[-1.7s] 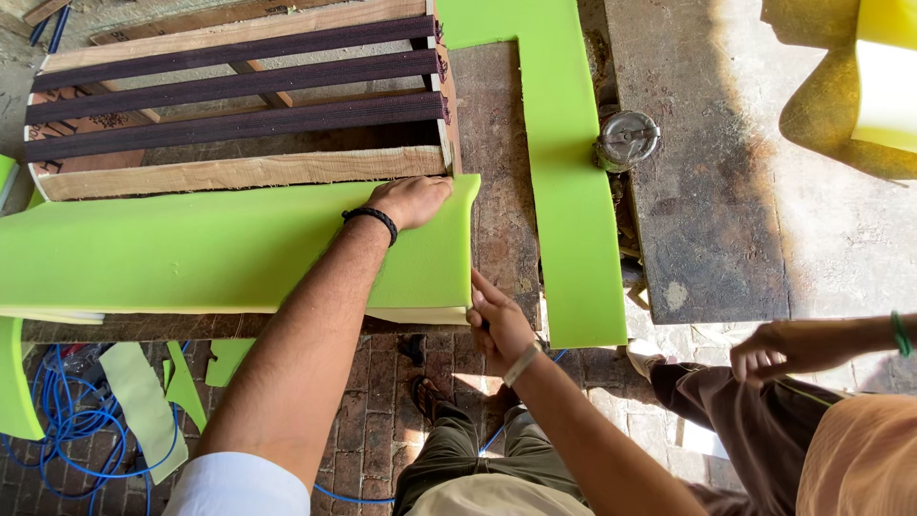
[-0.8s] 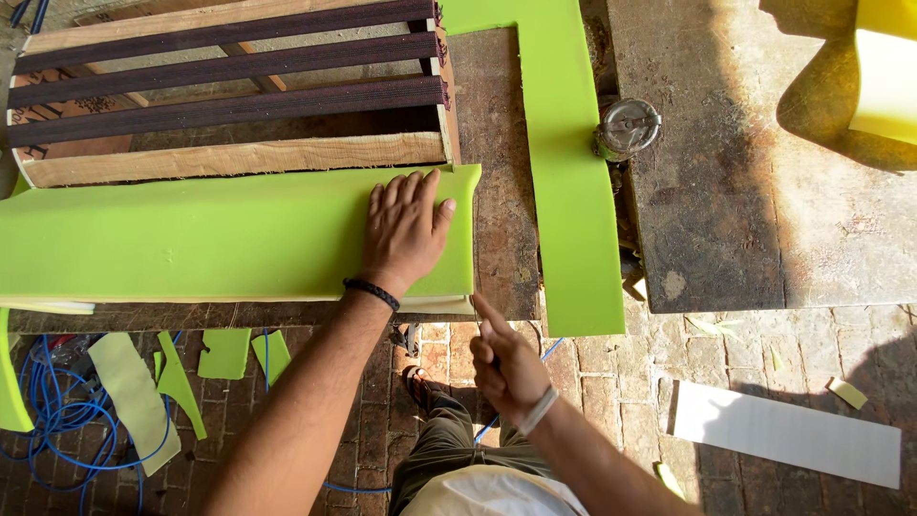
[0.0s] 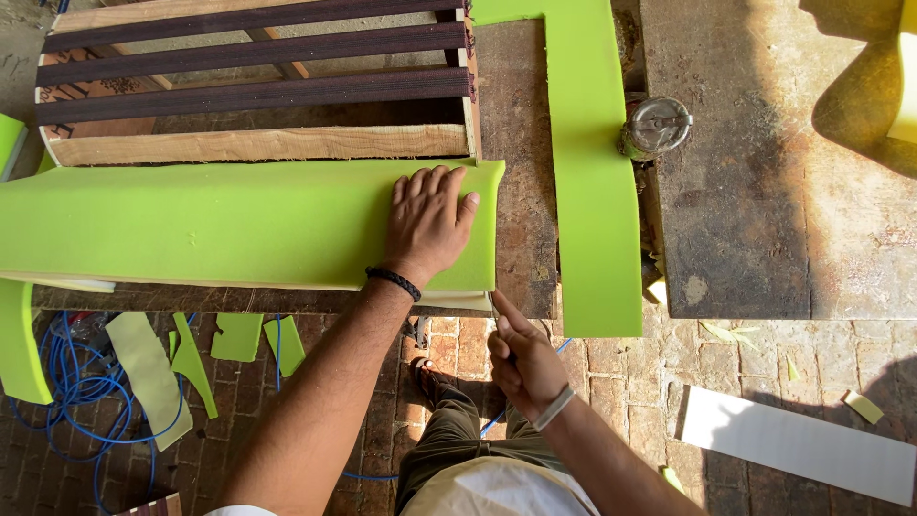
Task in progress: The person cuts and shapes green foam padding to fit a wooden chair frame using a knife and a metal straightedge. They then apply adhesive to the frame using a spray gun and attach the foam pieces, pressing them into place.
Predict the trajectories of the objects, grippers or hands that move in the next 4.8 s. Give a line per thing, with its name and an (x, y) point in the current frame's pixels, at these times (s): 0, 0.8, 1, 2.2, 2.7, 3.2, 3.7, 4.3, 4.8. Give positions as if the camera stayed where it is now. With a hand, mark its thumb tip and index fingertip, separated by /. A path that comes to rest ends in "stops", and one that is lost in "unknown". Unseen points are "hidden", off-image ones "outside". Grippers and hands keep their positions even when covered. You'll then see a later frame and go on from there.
left hand: (472, 191)/(453, 167) (468, 191)/(452, 167) (468, 191)/(452, 168) (472, 193)/(458, 170) (480, 206)/(453, 165) (486, 222)/(453, 174) (487, 223)/(453, 176) (468, 215)/(445, 176) (502, 307)/(467, 279)
right hand: (505, 314)/(492, 287) (509, 301)/(494, 274) (503, 309)/(491, 278) (501, 325)/(494, 290) (495, 310)/(489, 274) (494, 329)/(487, 293) (498, 363)/(491, 322) (511, 337)/(501, 300) (496, 346)/(485, 344)

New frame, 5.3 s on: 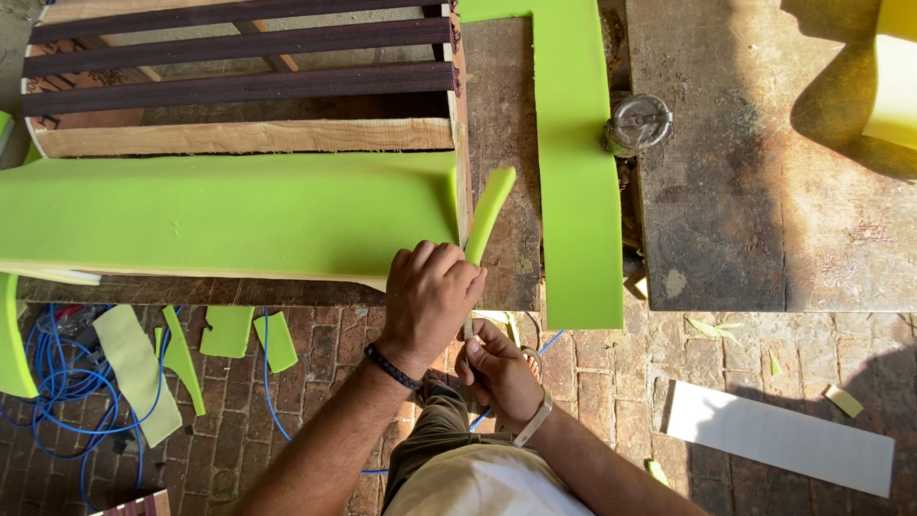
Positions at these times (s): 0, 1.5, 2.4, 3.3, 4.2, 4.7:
long flat metal blade: (468, 324) (641, 152) (455, 107) (164, 156) (59, 110) (86, 145)
narrow green foam offcut strip: (487, 212) (464, 208) hidden hidden hidden hidden
left hand: (483, 273)/(467, 275) (478, 264)/(478, 212) (333, 242)/(301, 199) (89, 260)/(65, 225) outside (58, 225)/(61, 174)
right hand: (471, 341)/(465, 341) (592, 275)/(583, 266) (487, 229)/(478, 224) (220, 255)/(221, 250) (103, 192)/(107, 190) (93, 196)/(100, 191)

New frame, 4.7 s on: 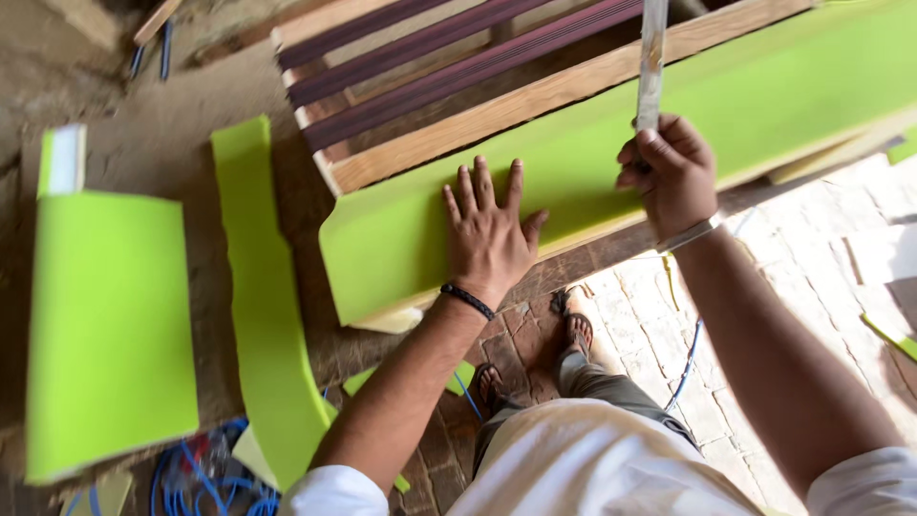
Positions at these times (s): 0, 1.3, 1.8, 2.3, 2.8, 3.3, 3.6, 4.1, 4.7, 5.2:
long flat metal blade: (652, 64) outside outside (699, 57) (435, 97) (403, 132) (405, 139) (421, 119) (320, 138) (250, 164)
left hand: (543, 209)/(513, 156) outside outside (516, 226)/(471, 189) (425, 269)/(373, 232) (393, 265)/(350, 225) (372, 218)/(355, 207) (366, 195)/(364, 189) (321, 211)/(344, 199) (292, 197)/(299, 211)
right hand: (647, 130)/(641, 126) outside outside (719, 201)/(710, 195) (477, 207)/(477, 202) (477, 223)/(472, 220) (486, 228)/(479, 225) (454, 218)/(454, 214) (341, 225)/(352, 218) (309, 242)/(321, 231)

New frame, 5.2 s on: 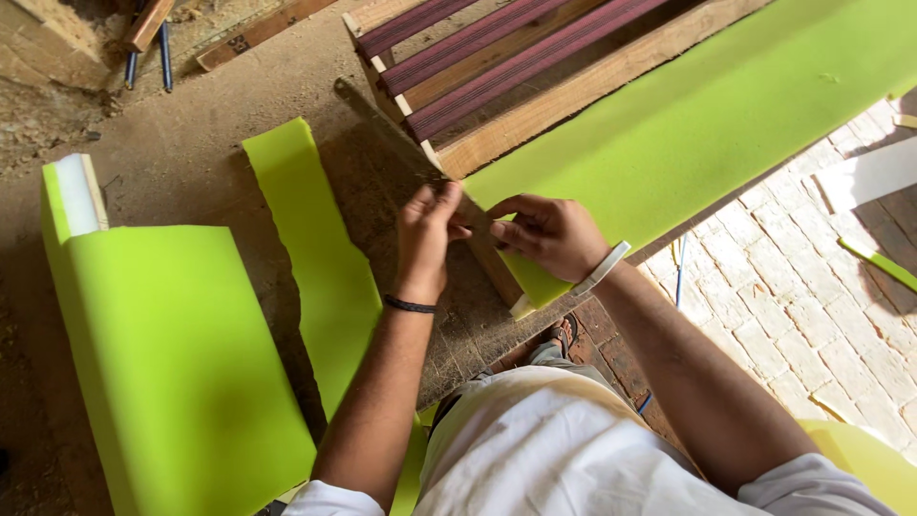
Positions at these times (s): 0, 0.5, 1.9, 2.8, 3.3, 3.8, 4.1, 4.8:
wooden chair frame with green foam and purple webbing: (602, 86) (602, 86) (602, 86) (602, 86) (635, 68) (661, 53) (714, 70) outside
long flat metal blade: (408, 155) (378, 220) (392, 233) hidden hidden hidden hidden hidden
left hand: (451, 187)/(457, 202) (403, 225)/(410, 229) (399, 231)/(413, 229) (513, 169)/(504, 163) (669, 203)/(626, 188) (640, 241)/(615, 243) (683, 299)/(657, 273) outside/(890, 274)
right hand: (497, 230)/(496, 218) (505, 227)/(500, 214) (509, 228)/(508, 217) (649, 47)/outside (606, 40)/outside (606, 10)/outside outside unknown

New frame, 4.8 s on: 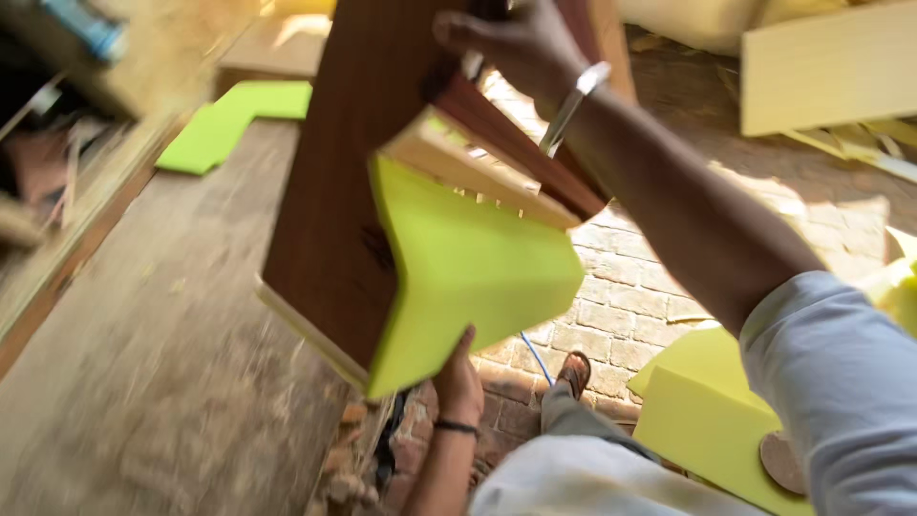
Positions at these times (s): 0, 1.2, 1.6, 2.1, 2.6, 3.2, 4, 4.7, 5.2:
wooden chair frame with green foam and purple webbing: (444, 201) (679, 109) (696, 109) (779, 164) (801, 176) (802, 173) (797, 184) (743, 155) (711, 136)
left hand: (470, 328)/(452, 313) (593, 172)/(591, 171) (591, 133)/(577, 128) (711, 95)/(690, 93) (745, 107)/(730, 90) (750, 93)/(719, 86) (807, 107)/(765, 106) (717, 149)/(715, 157) (685, 129)/(668, 108)

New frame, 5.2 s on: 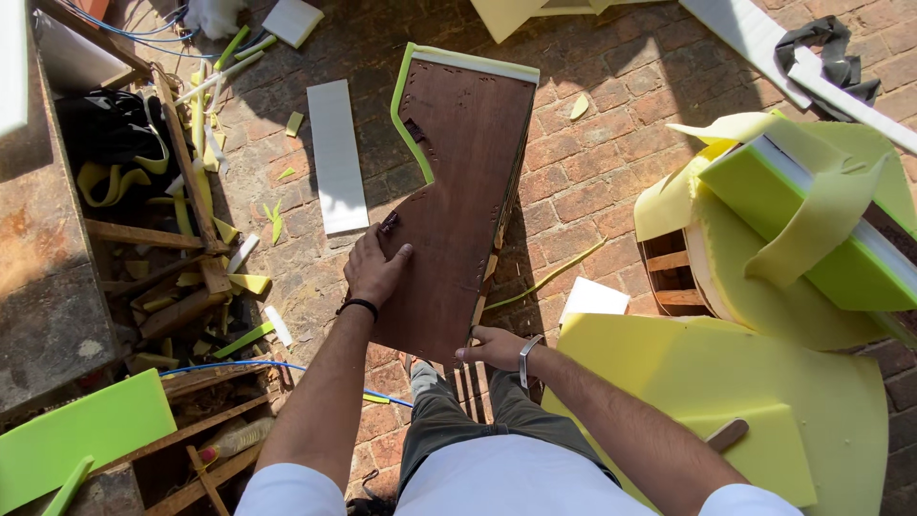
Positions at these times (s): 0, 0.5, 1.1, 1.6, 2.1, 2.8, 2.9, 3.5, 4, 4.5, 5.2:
wooden chair frame with green foam and purple webbing: (447, 208) (448, 208) (466, 222) (486, 233) (480, 232) (444, 217) (449, 215) (448, 213) (449, 212) (463, 198) (463, 198)
left hand: (408, 251)/(373, 225) (414, 253)/(374, 225) (430, 274)/(395, 242) (432, 263)/(408, 226) (425, 258)/(391, 244) (372, 212)/(355, 201) (373, 213)/(356, 202) (383, 283)/(355, 269) (400, 306)/(375, 296) (364, 357)/(309, 331) (384, 409)/(300, 348)
right hand: (457, 352)/(461, 341) (472, 327)/(469, 318) (486, 343)/(490, 351) (465, 353)/(479, 355) (462, 347)/(477, 349) (416, 300)/(423, 313) (434, 284)/(436, 296) (520, 88)/(531, 49) (495, 132)/(485, 79) (367, 373)/(357, 362) (347, 411)/(358, 417)

